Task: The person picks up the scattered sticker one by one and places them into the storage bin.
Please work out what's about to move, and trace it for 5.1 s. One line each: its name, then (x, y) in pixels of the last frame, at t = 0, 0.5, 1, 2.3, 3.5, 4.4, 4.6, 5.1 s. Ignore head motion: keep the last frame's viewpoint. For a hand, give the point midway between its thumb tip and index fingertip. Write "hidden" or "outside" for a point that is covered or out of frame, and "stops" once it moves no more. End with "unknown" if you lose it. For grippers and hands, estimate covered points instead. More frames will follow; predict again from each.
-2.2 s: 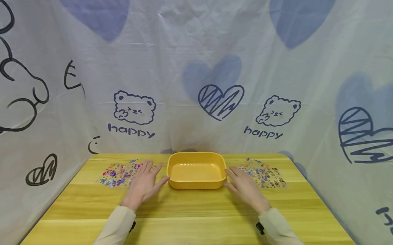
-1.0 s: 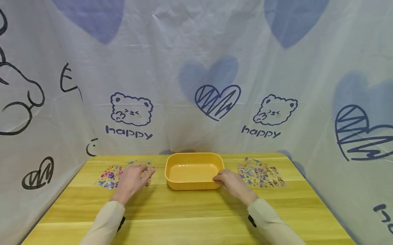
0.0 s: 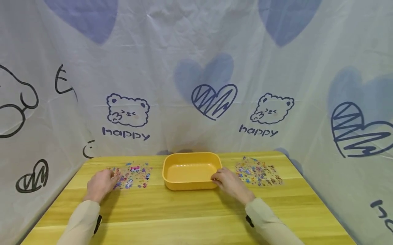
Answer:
clear sheet of colorful stickers: (109, 177) (109, 177) (110, 177) (113, 175) (129, 155) (165, 152) (171, 155) (187, 164)
left hand: (119, 176) (109, 180) (108, 179) (100, 178) (116, 155) (150, 148) (157, 149) (175, 152)

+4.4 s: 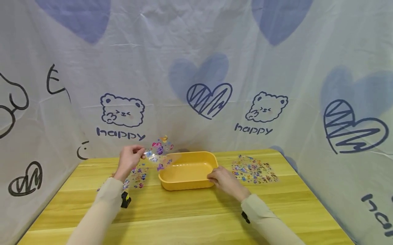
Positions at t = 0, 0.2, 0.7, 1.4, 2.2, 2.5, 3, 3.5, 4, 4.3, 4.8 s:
clear sheet of colorful stickers: (161, 152) (167, 154) (184, 163) (194, 168) (196, 172) stops
left hand: (146, 148) (153, 149) (171, 152) (183, 159) (184, 163) (184, 162) (181, 161) (170, 160) (159, 160) (151, 161) (139, 164)

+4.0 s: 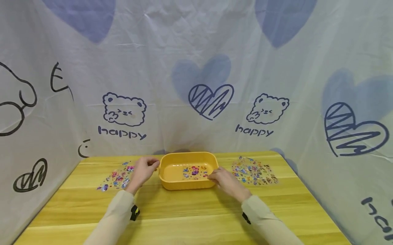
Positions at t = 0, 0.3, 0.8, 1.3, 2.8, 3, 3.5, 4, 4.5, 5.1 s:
clear sheet of colorful stickers: (114, 181) (114, 181) (114, 181) hidden (116, 180) (116, 179) (117, 179) (117, 173) (121, 162) (133, 155)
left hand: (160, 159) (152, 160) (139, 164) (126, 172) (111, 182) (111, 182) (112, 184) (106, 173) (106, 157) (122, 149)

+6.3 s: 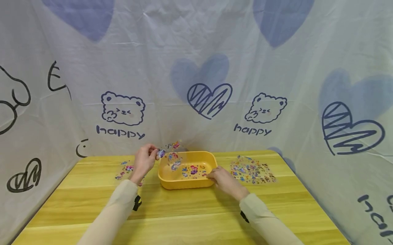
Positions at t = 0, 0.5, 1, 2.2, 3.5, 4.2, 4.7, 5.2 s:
clear sheet of colorful stickers: (171, 156) (186, 165) (194, 167) (195, 171) stops
left hand: (159, 149) (174, 154) (182, 159) (173, 157) (135, 167) (126, 174) stops

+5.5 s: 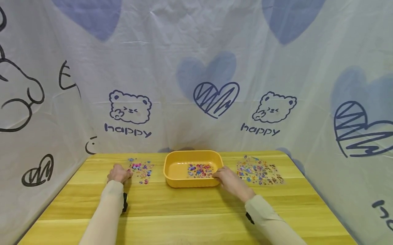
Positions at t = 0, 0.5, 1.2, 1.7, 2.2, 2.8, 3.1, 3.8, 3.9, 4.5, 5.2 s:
clear sheet of colorful stickers: (136, 166) (135, 167) (136, 167) (139, 162) (144, 151) (162, 147) (174, 152) (190, 165) (192, 167) (196, 171) (196, 171)
left hand: (129, 170) (128, 172) (124, 172) (129, 157) (132, 145) (150, 140) (160, 143) (178, 153) (179, 154) (178, 156) (172, 154)

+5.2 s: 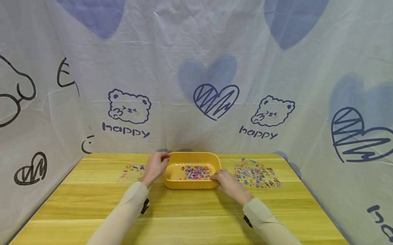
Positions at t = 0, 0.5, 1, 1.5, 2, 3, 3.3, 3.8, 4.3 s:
clear sheet of colorful stickers: (133, 173) (133, 173) (133, 173) (133, 173) (133, 173) (138, 175) (140, 174) (141, 176) (139, 172)
left hand: (170, 155) (165, 157) (157, 158) (142, 163) (125, 175) (128, 176) (127, 177) (128, 178) (126, 167)

